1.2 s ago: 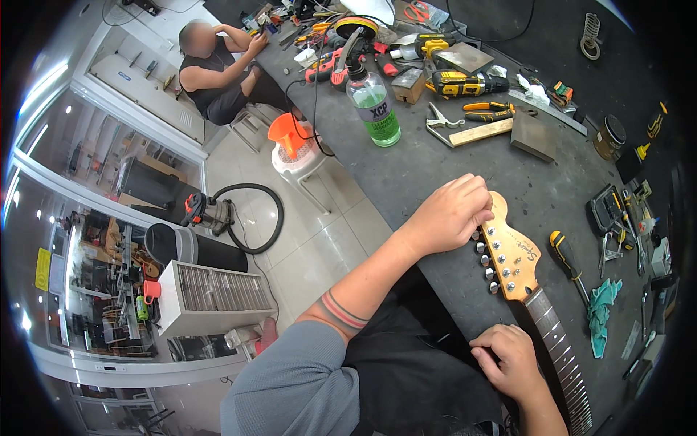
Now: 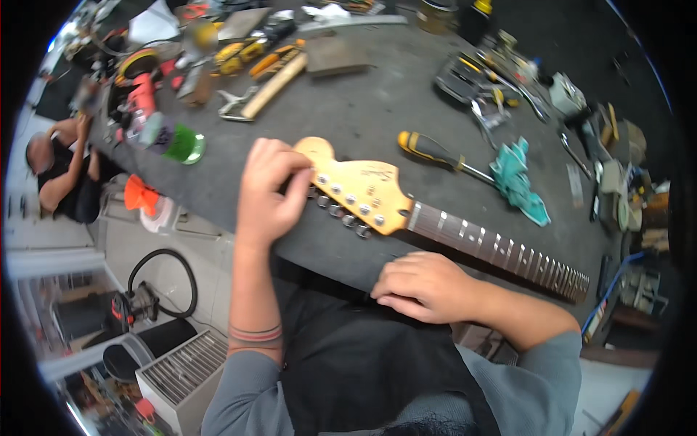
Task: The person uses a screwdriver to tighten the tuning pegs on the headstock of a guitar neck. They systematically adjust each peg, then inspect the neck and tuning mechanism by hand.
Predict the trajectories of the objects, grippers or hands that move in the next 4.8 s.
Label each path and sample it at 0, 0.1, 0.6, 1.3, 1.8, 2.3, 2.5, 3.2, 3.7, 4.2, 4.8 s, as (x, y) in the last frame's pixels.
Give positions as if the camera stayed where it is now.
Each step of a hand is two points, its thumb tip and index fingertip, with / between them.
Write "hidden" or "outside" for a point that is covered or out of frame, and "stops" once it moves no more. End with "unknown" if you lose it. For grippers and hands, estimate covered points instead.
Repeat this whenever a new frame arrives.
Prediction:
guitar neck with maple headstock: (466, 234) (466, 234) (466, 234) (470, 228) outside (35, 238) (75, 310) (90, 337) (99, 326) (101, 291) (156, 268)
left hand: (308, 171)/(307, 164) (306, 170)/(308, 164) (305, 170)/(299, 163) (261, 151)/(253, 147) (446, 283)/(441, 195) (161, 299)/(147, 283) (100, 305)/(92, 299) (63, 353)/(60, 333) (73, 316)/(76, 308) (65, 290)/(65, 283) (85, 274)/(99, 278)
right hand: (386, 304)/(384, 298) (385, 306)/(384, 299) (380, 308)/(379, 300) (470, 257)/(485, 222) (197, 139)/(368, 13) (237, 289)/(200, 236) (324, 266)/(308, 246) (320, 256)/(303, 243) (221, 266)/(170, 249) (258, 254)/(275, 253) (386, 246)/(371, 189)

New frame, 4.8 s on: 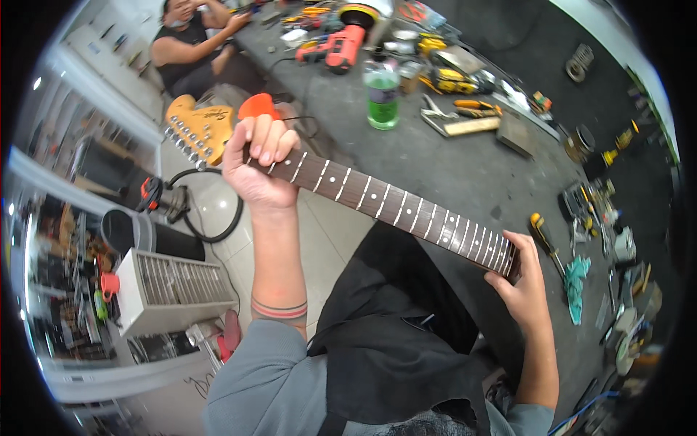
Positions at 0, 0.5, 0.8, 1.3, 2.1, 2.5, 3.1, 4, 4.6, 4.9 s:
guitar neck with maple headstock: (335, 182) (422, 234) (419, 215) (428, 237) (450, 228) (480, 241) (508, 246) (508, 260) stops
left hand: (234, 127)/(244, 144) (392, 223)/(407, 185) (413, 213)/(428, 186) (422, 226)/(439, 199) (449, 228)/(458, 211) (482, 260)/(490, 266) (476, 272)/(474, 280) (360, 242)/(364, 241) (377, 243)/(383, 239) (376, 242)/(380, 239)
right hand: (490, 279)/(508, 234) (528, 320)/(548, 290) (557, 301)/(557, 299) (559, 298)/(554, 300) (551, 302)/(548, 294) (506, 300)/(516, 261) (516, 299)/(521, 280) (467, 307)/(471, 287) stops

